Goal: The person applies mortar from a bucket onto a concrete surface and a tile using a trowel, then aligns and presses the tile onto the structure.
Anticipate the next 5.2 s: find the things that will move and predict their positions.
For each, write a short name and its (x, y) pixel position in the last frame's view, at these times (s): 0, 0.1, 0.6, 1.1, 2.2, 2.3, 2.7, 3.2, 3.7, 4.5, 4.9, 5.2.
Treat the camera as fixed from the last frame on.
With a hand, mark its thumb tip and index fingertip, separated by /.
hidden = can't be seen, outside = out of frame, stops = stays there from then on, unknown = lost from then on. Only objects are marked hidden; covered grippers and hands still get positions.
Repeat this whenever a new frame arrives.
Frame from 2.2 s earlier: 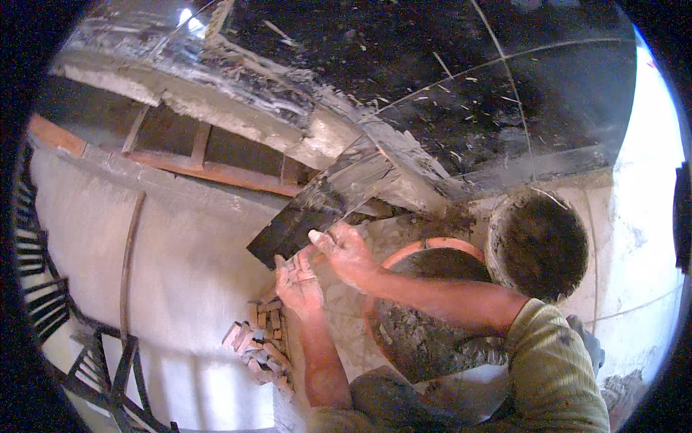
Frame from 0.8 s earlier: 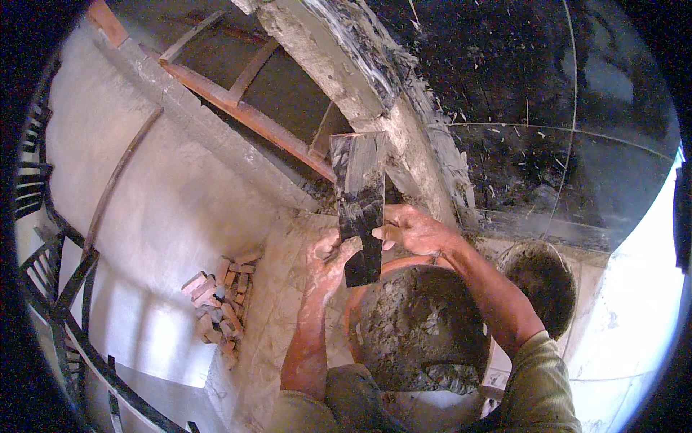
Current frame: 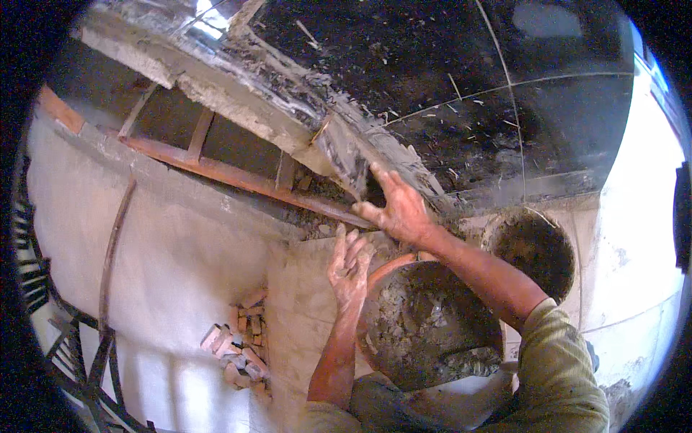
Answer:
long black tile with terracotta back: (355, 168) (355, 152) (350, 151) (348, 148) (346, 148) (344, 147) (357, 160) (355, 161) (356, 162) (352, 207) (307, 261) (305, 279)
left hand: (367, 251)/(343, 228) (359, 250)/(333, 228) (343, 171)/(333, 168) (342, 159)/(335, 157) (335, 159)/(331, 159) (335, 159)/(331, 158) (337, 158)/(330, 155) (336, 157)/(330, 155) (338, 157)/(331, 156) (312, 237)/(309, 225) (277, 289)/(336, 256) (280, 297)/(332, 279)
right hand: (361, 210)/(378, 166) (372, 195)/(385, 153) (369, 188)/(377, 152) (366, 187)/(372, 153) (364, 184)/(370, 158) (364, 184)/(371, 158) (373, 201)/(393, 181) (395, 212)/(406, 192) (397, 212)/(405, 193) (401, 266)/(402, 257) (350, 328)/(347, 328) (367, 316)/(370, 319)

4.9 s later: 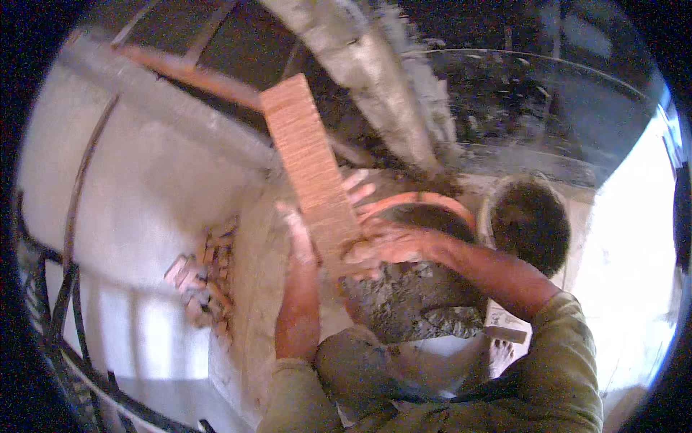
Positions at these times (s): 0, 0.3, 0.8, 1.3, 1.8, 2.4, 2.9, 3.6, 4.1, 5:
long black tile with terracotta back: (314, 173) (304, 195) (298, 215) (299, 209) (306, 221) (318, 231) (345, 238) (339, 242) (330, 244) (314, 252)
trowel with wooden handle: (457, 323) (457, 323) (457, 323) (465, 324) (471, 295) (437, 270) (409, 183) (404, 169) (437, 196) (436, 184)
left hand: (274, 200)/(348, 173) (270, 214)/(336, 200) (265, 218)/(318, 199) (266, 220)/(312, 199) (274, 228)/(315, 209) (300, 233)/(331, 227) (325, 231)/(344, 226) (315, 239)/(334, 224) (298, 239)/(315, 222) (277, 240)/(306, 231)
right hand: (352, 259)/(344, 259) (370, 248)/(368, 253) (475, 323)/(479, 309) (494, 344)/(504, 331) (484, 341)/(496, 334) (465, 312)/(474, 313) (436, 254)/(444, 232) (437, 228)/(441, 208) (465, 234)/(469, 222) (471, 239)/(472, 216)

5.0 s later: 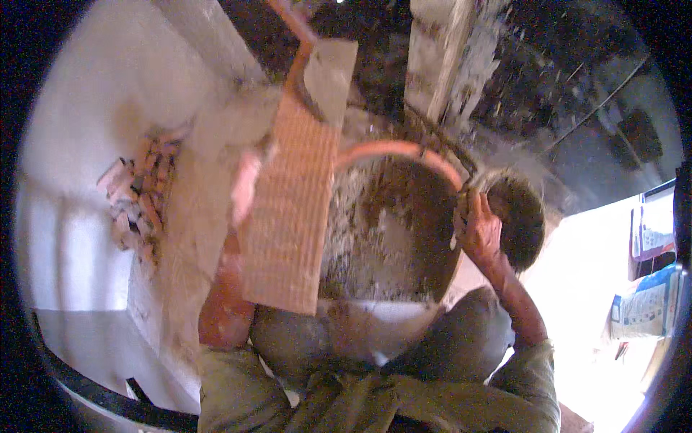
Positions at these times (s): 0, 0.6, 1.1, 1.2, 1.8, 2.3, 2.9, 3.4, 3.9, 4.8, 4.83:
long black tile with terracotta back: (301, 179) (286, 182) (292, 175) (288, 176) (316, 167) (313, 177) (312, 157) (326, 163) (321, 162) (276, 167) (277, 167)
trowel with wooden handle: (446, 150) (420, 237) (405, 217) (401, 215) (395, 141) (368, 163) (413, 155) (392, 156) (393, 200) (404, 257) (404, 257)
left hand: (258, 153)/(297, 151) (262, 171)/(300, 170) (254, 159)/(290, 156) (253, 159)/(288, 157) (285, 145)/(322, 143) (279, 133)/(310, 133) (276, 128)/(306, 127) (291, 131)/(319, 129) (282, 131)/(308, 130) (236, 152)/(256, 143) (235, 153)/(255, 144)
right hand: (464, 214)/(473, 193) (423, 276)/(425, 270) (418, 259)/(416, 255) (427, 251)/(419, 249) (417, 236)/(425, 216) (406, 217)/(409, 200) (443, 212)/(448, 193) (460, 200)/(459, 177) (442, 237)/(437, 214) (431, 280)/(427, 280) (430, 281)/(427, 281)

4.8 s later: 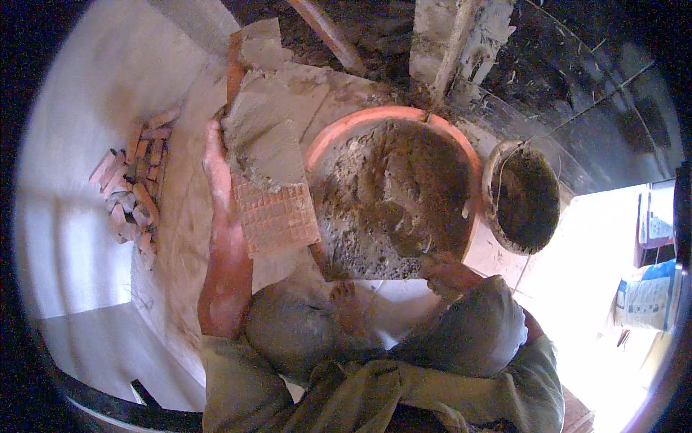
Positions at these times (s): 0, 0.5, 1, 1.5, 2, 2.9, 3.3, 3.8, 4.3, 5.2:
long black tile with terracotta back: (267, 137) (267, 142) (288, 130) (288, 129) (290, 137) (322, 161) (304, 117) (284, 5) (260, 9) (311, 174)
trowel with wooden handle: (411, 229) (393, 201) (403, 164) (390, 186) (377, 181) (411, 61) (448, 60) outside outside outside
left hand: (219, 125)/(242, 113) (211, 130)/(230, 120) (247, 106)/(286, 97) (243, 108)/(271, 100) (247, 112)/(274, 105) (255, 144)/(294, 131) (242, 91)/(278, 84) (223, 32)/(241, 9) (198, 55)/(224, 25) (356, 213)/(346, 181)
right hand: (439, 256)/(435, 256) (415, 256)/(416, 250) (415, 227)/(427, 212) (427, 222)/(429, 211) (428, 208)/(433, 199) (444, 128)/(452, 107) (428, 150)/(441, 133) (438, 60)/(434, 46) (436, 34)/(436, 26) (459, 69)/(456, 53)

